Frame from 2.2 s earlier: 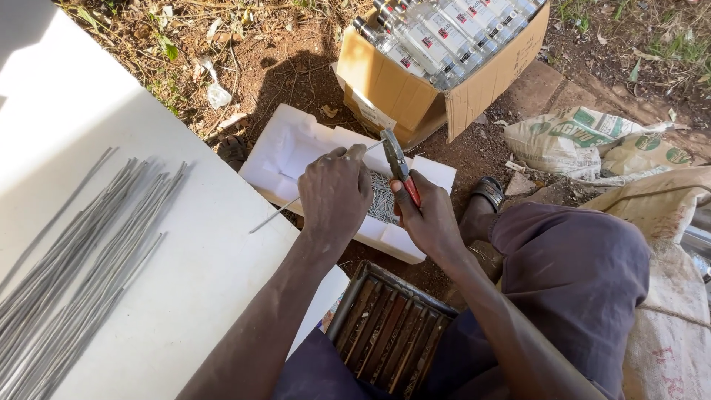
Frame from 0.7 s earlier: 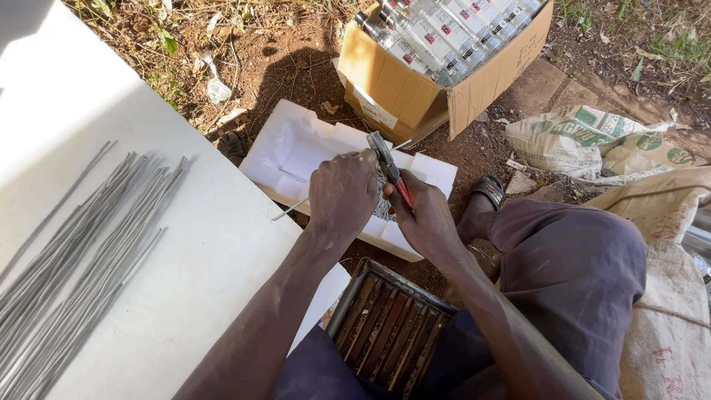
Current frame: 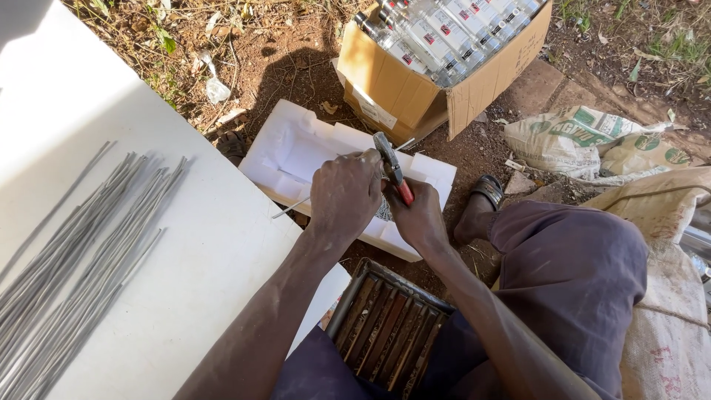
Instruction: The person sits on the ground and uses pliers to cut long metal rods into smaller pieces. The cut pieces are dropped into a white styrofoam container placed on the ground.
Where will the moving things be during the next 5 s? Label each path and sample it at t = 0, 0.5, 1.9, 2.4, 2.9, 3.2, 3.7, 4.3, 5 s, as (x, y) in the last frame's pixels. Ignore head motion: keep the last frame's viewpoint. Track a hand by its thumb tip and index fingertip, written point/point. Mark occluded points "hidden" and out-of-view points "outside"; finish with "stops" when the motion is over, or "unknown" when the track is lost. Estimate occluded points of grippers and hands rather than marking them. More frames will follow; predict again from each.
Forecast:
short metal rod: (306, 200) (301, 201) (376, 139) (372, 148) (382, 158) (381, 158) (388, 154) (376, 150) (374, 145)
left hand: (376, 169)/(375, 172) (364, 159)/(365, 162) (361, 161)/(369, 148) (365, 161)/(370, 162) (375, 167)/(375, 181) (375, 168)/(377, 183) (382, 165)/(383, 175) (369, 162)/(374, 168) (359, 161)/(365, 160)
right hand: (387, 191)/(387, 202) (393, 187)/(391, 198) (394, 181)/(383, 199) (395, 187)/(398, 186) (394, 188)/(395, 187) (392, 187)/(394, 182) (394, 180)/(402, 197) (400, 182)/(406, 196) (405, 191)/(413, 185)

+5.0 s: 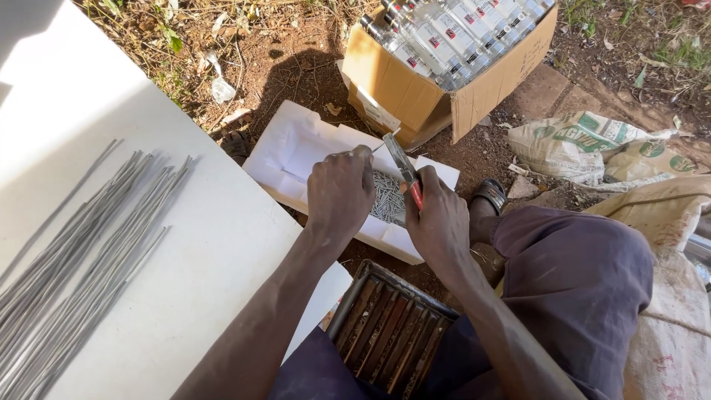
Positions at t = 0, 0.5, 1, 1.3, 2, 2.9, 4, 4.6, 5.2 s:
red-handled pliers: (407, 172) (403, 191) (397, 178) (397, 177) (395, 178) (436, 154) (431, 169) (413, 181) (408, 182)
short metal rod: (378, 148) (363, 146) (373, 147) (375, 162) (381, 168) (407, 144) (396, 136) (378, 131) (376, 132)
left hand: (363, 163)/(369, 162) (360, 157)/(371, 162) (361, 164)/(377, 163) (372, 167)/(373, 188) (378, 170)/(371, 192) (384, 155)/(392, 168) (378, 150)/(392, 163) (364, 145)/(373, 171) (359, 146)/(368, 165)
right hand: (408, 194)/(416, 188) (401, 194)/(379, 212) (392, 193)/(390, 185) (390, 191)/(393, 191) (391, 192)/(394, 197) (420, 162)/(418, 179) (431, 169)/(409, 191) (407, 183)/(397, 197) (405, 186)/(391, 189)

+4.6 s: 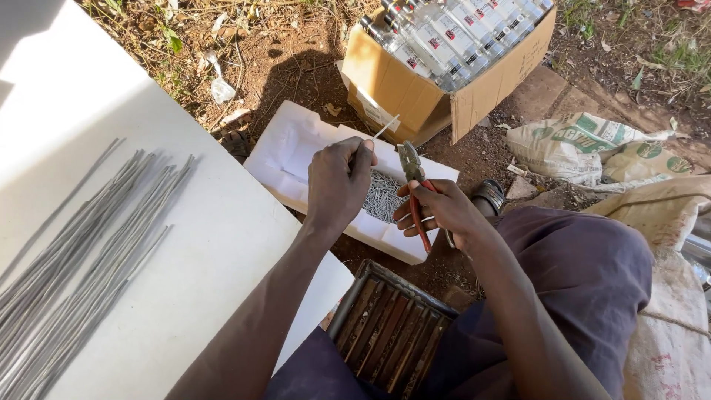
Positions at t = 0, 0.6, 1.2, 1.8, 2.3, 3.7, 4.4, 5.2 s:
red-handled pliers: (416, 181) (411, 182) (407, 185) (409, 181) (409, 174) (415, 163) (413, 176) (401, 181)
short metal rod: (382, 130) (380, 132) (391, 138) (389, 139) (393, 160) (398, 155) hidden hidden
left hand: (368, 144)/(377, 170) (363, 145)/(371, 165) (374, 148)/(382, 171) (369, 149)/(378, 169) (384, 161)/(384, 187) (395, 161)/(399, 178) (379, 150)/(385, 170) (356, 150)/(371, 161)
right hand: (410, 182)/(399, 196) (408, 185)/(393, 188) (409, 182)/(385, 200) (410, 180)/(385, 194) (405, 177)/(395, 194) (402, 179)/(403, 198) (405, 183)/(399, 205) (401, 179)/(384, 205)

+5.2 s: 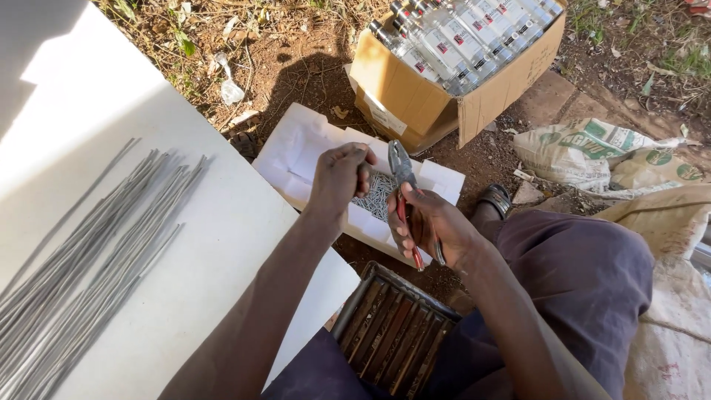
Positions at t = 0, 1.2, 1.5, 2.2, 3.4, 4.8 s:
red-handled pliers: (405, 186) (430, 167) (426, 165) (416, 170) (416, 186) (402, 170)
long metal rod: hidden hidden hidden hidden (172, 225) (185, 241)
left hand: (361, 154)/(376, 165) (358, 147)/(335, 138) (361, 147)/(356, 120) (138, 283)/(140, 274) (359, 161)/(371, 158) (375, 163)/(372, 173)
right hand: (406, 184)/(388, 209) (425, 162)/(398, 169) (412, 173)/(397, 163) (408, 173)/(392, 167) (412, 194)/(402, 196) (388, 184)/(396, 207)

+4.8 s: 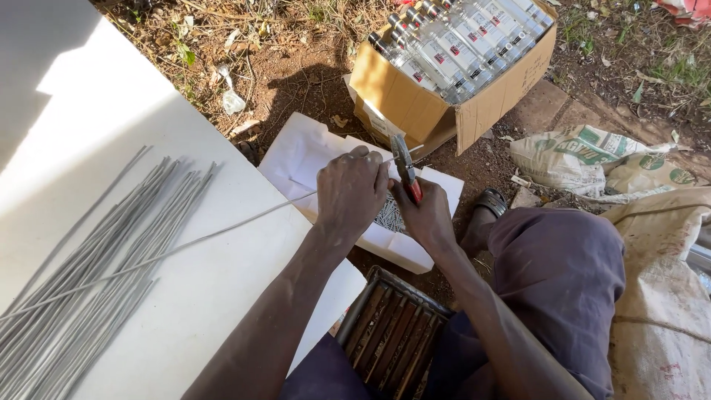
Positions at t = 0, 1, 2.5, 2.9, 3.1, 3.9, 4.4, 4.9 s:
red-handled pliers: (407, 171) (406, 184) (399, 177) (398, 173) (404, 171) (408, 186) (413, 186) (405, 184)
left hand: (381, 164)/(378, 174) (378, 154)/(374, 166) (376, 167)/(376, 182) (378, 167)/(377, 181) (372, 169)/(372, 179) (371, 156)/(373, 167) (360, 168)/(365, 163) (360, 167)/(364, 160)
right hand: (393, 185)/(401, 207) (408, 183)/(391, 207) (395, 190)/(390, 187) (387, 185)/(387, 206) (391, 178)/(387, 203) (413, 176)/(393, 204) (409, 203)/(402, 204) (404, 197)/(392, 192)

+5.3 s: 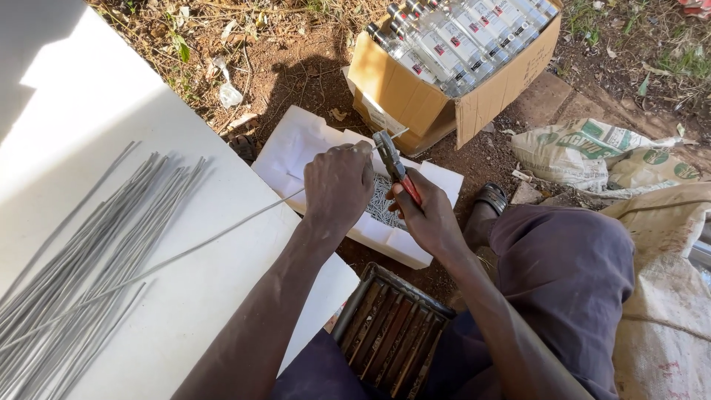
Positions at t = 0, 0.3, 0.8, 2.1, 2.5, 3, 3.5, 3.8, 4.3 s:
red-handled pliers: (397, 169) (395, 165) (395, 161) (405, 182) (404, 184) (403, 193) (400, 172) (395, 168) (396, 165)
long metal rod: (200, 246) (201, 239) (199, 238) (199, 238) (194, 232) (195, 242) (201, 246) stops
left hand: (360, 158)/(366, 164) (363, 159)/(367, 175) (366, 161)/(370, 177) (354, 165)/(357, 165) (358, 160)/(357, 164) (355, 162)/(356, 169) (362, 160)/(366, 171) (366, 161)/(367, 179) (368, 159)/(368, 178)
right hand: (396, 185)/(396, 162) (393, 181)/(389, 164) (398, 168)/(384, 194) (403, 184)/(389, 198) (403, 185)/(386, 196) (401, 192)/(393, 207) (394, 187)/(394, 181) (390, 184)/(389, 186) (386, 172)/(386, 201)

